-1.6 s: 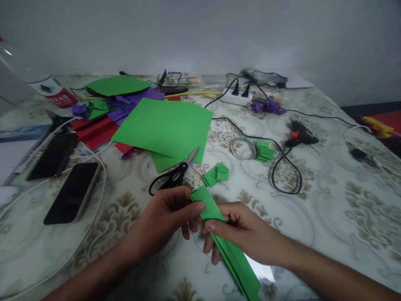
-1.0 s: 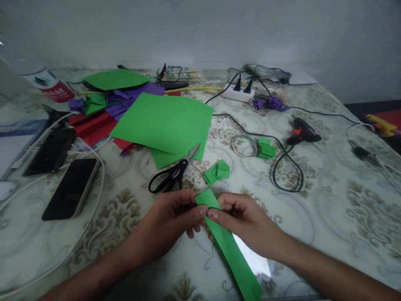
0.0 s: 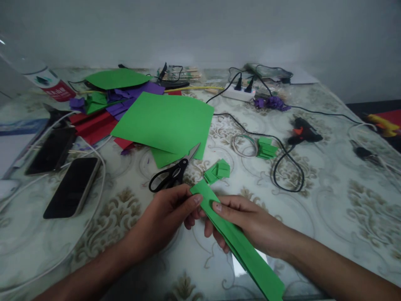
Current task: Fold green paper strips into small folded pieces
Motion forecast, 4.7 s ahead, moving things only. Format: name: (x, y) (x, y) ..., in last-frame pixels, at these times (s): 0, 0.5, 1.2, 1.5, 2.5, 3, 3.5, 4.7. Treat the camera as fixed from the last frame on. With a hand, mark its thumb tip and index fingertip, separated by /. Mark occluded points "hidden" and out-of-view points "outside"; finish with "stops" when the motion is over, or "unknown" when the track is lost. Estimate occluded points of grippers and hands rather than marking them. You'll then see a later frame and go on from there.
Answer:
stack of long green paper strips: (236, 240) (230, 232) (233, 243) (236, 244) (241, 250) (245, 249) (249, 250) (250, 252)
left hand: (203, 196)/(197, 217) (202, 196)/(196, 218) (205, 203)/(197, 222) (207, 207)/(198, 224) (209, 215)/(202, 232) (213, 214)/(212, 208) (214, 216)/(211, 212) (207, 211)/(209, 214)
right hand: (211, 202)/(200, 217) (209, 207)/(205, 225) (207, 213)/(205, 221) (208, 214)/(209, 220) (209, 207)/(221, 219) (212, 209)/(220, 218) (211, 214)/(219, 225) (212, 214)/(215, 222)

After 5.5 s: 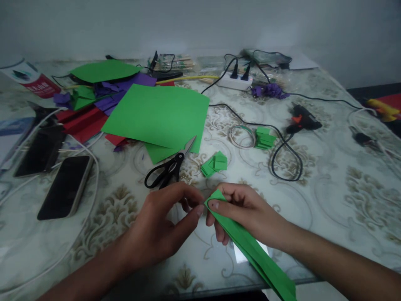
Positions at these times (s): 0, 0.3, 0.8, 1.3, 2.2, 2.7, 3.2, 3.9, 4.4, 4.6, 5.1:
stack of long green paper strips: (249, 245) (251, 245) (249, 246) (250, 246) (244, 247) (241, 243) (242, 243) (232, 238) (212, 214) (211, 213) (210, 208)
left hand: (200, 206)/(204, 209) (202, 206)/(207, 206) (201, 206)/(206, 207) (203, 206)/(205, 207) (202, 208)/(203, 220) (199, 202)/(197, 216) (197, 198)/(194, 210) (196, 191)/(190, 210) (182, 175)/(174, 190) (182, 172)/(179, 182) (200, 191)/(195, 212)
right hand: (207, 204)/(211, 215) (208, 205)/(212, 217) (207, 207)/(210, 216) (207, 204)/(210, 217) (205, 211)/(209, 219) (206, 202)/(205, 218) (206, 204)/(202, 228) (202, 211)/(202, 234) (203, 209)/(203, 231) (203, 207)/(203, 230) (206, 203)/(195, 226)

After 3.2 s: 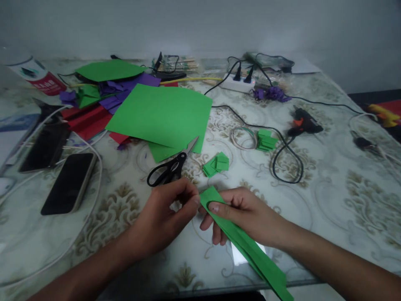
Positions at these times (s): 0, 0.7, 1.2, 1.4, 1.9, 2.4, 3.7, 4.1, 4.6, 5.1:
stack of long green paper strips: (243, 242) (233, 237) (214, 213) (213, 212) (212, 207) (213, 206) (209, 202) (204, 201) (199, 201) (190, 188)
left hand: (199, 197)/(197, 208) (199, 190)/(192, 209) (185, 174)/(177, 188) (185, 171)/(182, 181) (203, 191)/(197, 211) (202, 191)/(197, 212) (207, 200)/(199, 216) (202, 198)/(194, 216) (205, 205)/(197, 219) (198, 194)/(187, 210)
right hand: (208, 203)/(204, 226) (204, 210)/(204, 233) (206, 208)/(205, 230) (205, 206)/(205, 229) (208, 202)/(197, 224) (208, 205)/(197, 223) (204, 208)/(197, 228) (201, 214)/(196, 234) stops

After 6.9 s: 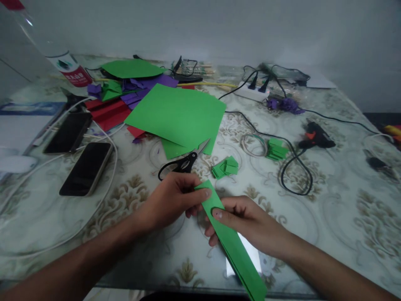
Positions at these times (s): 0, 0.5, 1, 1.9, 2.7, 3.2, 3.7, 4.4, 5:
stack of long green paper strips: (230, 238) (231, 241) (236, 243) (214, 205) (205, 186) (198, 177) (204, 196) (231, 238) (212, 231)
left hand: (211, 191)/(201, 205) (214, 195)/(202, 209) (215, 195)/(205, 212) (207, 182)/(197, 196) (210, 190)/(200, 203) (204, 181)/(197, 191) (189, 163)/(180, 175) (207, 181)/(203, 187) (217, 190)/(213, 198)
right hand: (212, 211)/(205, 223) (211, 212)/(203, 221) (213, 207)/(201, 216) (213, 210)/(212, 222) (212, 213)/(210, 224) (210, 219)/(211, 227) (209, 225)/(212, 235) (225, 214)/(221, 208) (217, 213)/(221, 206)

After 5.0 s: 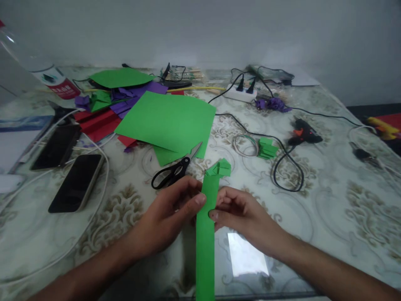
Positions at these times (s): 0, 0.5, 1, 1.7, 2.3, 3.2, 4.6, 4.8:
stack of long green paper strips: (206, 237) (201, 244) (200, 244) (188, 244) (186, 237) (179, 237) (188, 248) (196, 247)
left hand: (208, 195)/(205, 203) (207, 193)/(202, 216) (209, 194)/(205, 215) (211, 195)/(206, 216) (216, 197)/(209, 213) (216, 207)/(207, 215) (212, 204)/(209, 220) (213, 204)/(208, 222)
right hand: (209, 218)/(214, 210) (212, 206)/(219, 206) (212, 205)/(221, 204) (209, 220)/(215, 208) (209, 223)/(217, 209) (221, 188)/(217, 196) (214, 205)/(220, 201) (213, 210)/(216, 203)

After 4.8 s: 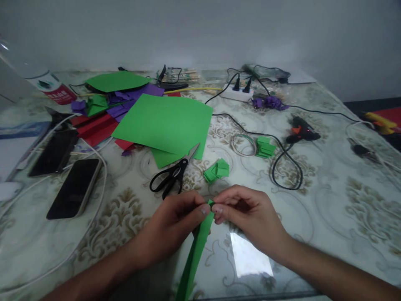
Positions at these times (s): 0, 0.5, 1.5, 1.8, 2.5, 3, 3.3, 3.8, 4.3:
stack of long green paper strips: (195, 251) (189, 250) (181, 252) (181, 252) (182, 257) (187, 254) (175, 245) (211, 198) (211, 199)
left hand: (211, 205)/(207, 224) (211, 206)/(207, 219) (209, 209)/(205, 218) (210, 210)/(205, 221) (209, 211)/(205, 223) (210, 208)/(207, 212) (210, 207)/(203, 212) (205, 205)/(205, 201) (207, 203)/(205, 210)
right hand: (211, 212)/(214, 205) (212, 217)/(215, 206) (212, 217)/(212, 209) (211, 218)/(213, 214) (209, 221)/(214, 218) (211, 214)/(215, 215) (216, 199)/(218, 202) (219, 195)/(220, 198) (218, 196)/(219, 198)

